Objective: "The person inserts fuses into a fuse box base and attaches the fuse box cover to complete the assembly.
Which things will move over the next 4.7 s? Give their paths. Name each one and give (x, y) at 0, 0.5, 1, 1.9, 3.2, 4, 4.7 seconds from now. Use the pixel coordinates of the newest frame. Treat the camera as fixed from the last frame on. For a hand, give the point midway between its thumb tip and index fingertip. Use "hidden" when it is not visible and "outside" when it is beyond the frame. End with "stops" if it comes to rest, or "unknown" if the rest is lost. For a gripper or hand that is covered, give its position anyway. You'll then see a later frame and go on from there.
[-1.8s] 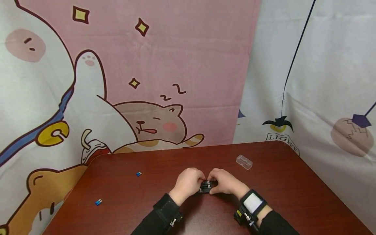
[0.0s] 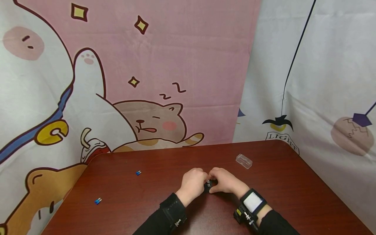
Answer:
left hand: (204, 184) (205, 185) (205, 185) (202, 181) (154, 176) (119, 181) (92, 197)

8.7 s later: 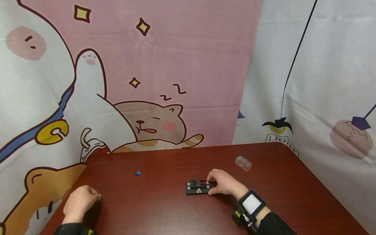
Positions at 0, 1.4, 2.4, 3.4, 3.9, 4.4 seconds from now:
small blue blade fuse: hidden hidden (167, 179) (187, 178) (192, 178) hidden
left hand: (94, 201) (138, 181) (165, 181) (185, 179) (191, 179) (194, 180)

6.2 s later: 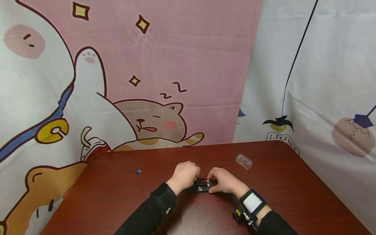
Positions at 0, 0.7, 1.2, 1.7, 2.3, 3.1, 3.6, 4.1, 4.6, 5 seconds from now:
left hand: (196, 180) (196, 181) (195, 181) (195, 180) (195, 181) (193, 179) (172, 170) (155, 168) (141, 169) (134, 172)

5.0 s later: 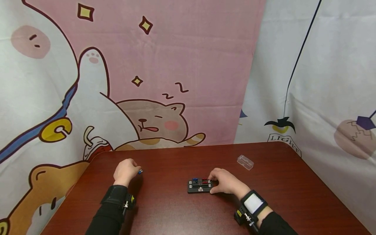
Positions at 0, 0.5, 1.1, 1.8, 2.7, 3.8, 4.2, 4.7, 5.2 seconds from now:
small blue blade fuse: (140, 172) (140, 171) (142, 171) (142, 171) (143, 170) (162, 167) (170, 166) (181, 171) (192, 177)
left hand: (135, 171) (134, 172) (134, 172) (135, 172) (137, 173) (156, 166) (168, 168) (180, 173) (190, 179)

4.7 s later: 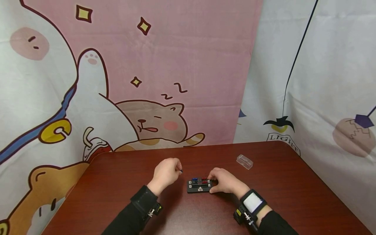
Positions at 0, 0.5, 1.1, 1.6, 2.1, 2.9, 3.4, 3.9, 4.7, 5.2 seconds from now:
small blue blade fuse: (180, 171) (191, 177) (195, 180) hidden hidden hidden hidden hidden hidden (195, 182)
left hand: (179, 173) (189, 179) (194, 182) (195, 183) (195, 184) (195, 184) (195, 184) (195, 184) (195, 185) (190, 184)

